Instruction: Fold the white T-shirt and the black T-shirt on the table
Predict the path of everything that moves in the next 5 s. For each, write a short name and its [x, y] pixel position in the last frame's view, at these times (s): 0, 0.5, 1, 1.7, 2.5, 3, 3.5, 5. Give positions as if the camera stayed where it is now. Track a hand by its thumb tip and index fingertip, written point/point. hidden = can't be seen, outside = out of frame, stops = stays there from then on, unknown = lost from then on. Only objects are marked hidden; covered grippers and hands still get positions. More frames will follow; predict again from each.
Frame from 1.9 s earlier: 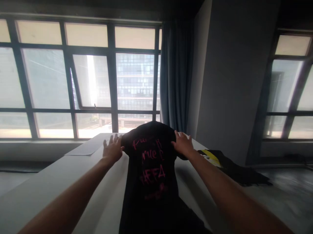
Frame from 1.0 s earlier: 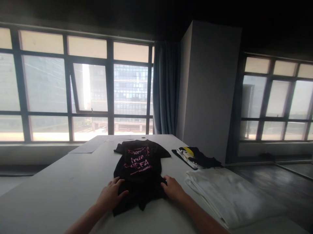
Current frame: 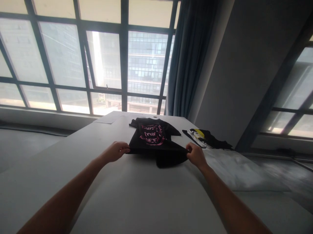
black T-shirt with pink lettering: [154, 140] [155, 140] [156, 145] [155, 153] [157, 153] [153, 157] [153, 158] [147, 159]
left hand: [130, 149]/[129, 153] [127, 140]/[126, 143] [122, 149]/[115, 154] [119, 168]/[120, 155] [109, 160]/[118, 154] [118, 161]/[114, 155] [118, 155]/[113, 154] [123, 130]/[121, 127]
right hand: [187, 153]/[188, 152] [194, 150]/[192, 146] [197, 152]/[195, 150] [194, 166]/[194, 160] [204, 160]/[197, 154] [195, 167]/[199, 164] [197, 163]/[198, 161] [171, 135]/[172, 133]

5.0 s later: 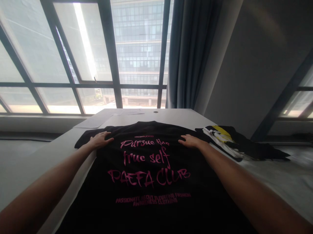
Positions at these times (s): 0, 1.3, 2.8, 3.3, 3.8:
right hand: [180, 139]/[181, 135] [190, 136]/[191, 137] stops

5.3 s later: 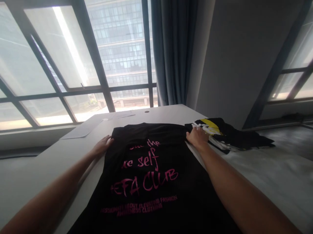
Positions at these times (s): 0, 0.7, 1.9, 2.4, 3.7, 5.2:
black T-shirt with pink lettering: [146, 182] [149, 179] [138, 181] [137, 184] [134, 171] [123, 207]
right hand: [187, 131]/[193, 130] [152, 114]/[152, 111] [117, 139]/[123, 133] [122, 152]/[124, 145] [160, 175]/[168, 163] outside

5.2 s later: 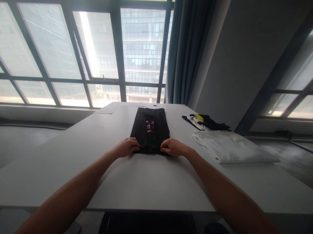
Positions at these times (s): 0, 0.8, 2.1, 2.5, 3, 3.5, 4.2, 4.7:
left hand: [139, 147]/[140, 148] [131, 143]/[135, 143] [133, 140]/[135, 131] [132, 140]/[133, 133] [149, 140]/[148, 135] [151, 139]/[150, 133] [139, 135]/[136, 130] [141, 142]/[142, 135]
right hand: [161, 149]/[161, 151] [175, 147]/[171, 147] [171, 135]/[172, 129] [172, 136]/[171, 133] [156, 142]/[155, 135] [161, 136]/[162, 130] [162, 134]/[165, 129] [166, 140]/[167, 134]

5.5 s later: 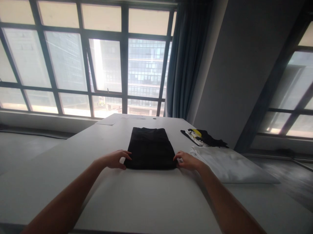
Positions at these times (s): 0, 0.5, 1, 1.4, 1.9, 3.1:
left hand: [127, 169]/[131, 160] [126, 151]/[127, 154] [133, 138]/[129, 136] [130, 136]/[132, 132] [147, 146]/[146, 143] [127, 151]/[125, 147]
right hand: [178, 166]/[174, 162] [183, 153]/[182, 155] [164, 136]/[168, 136] [166, 139]/[166, 136] [147, 146]/[147, 141] [168, 150]/[173, 149]

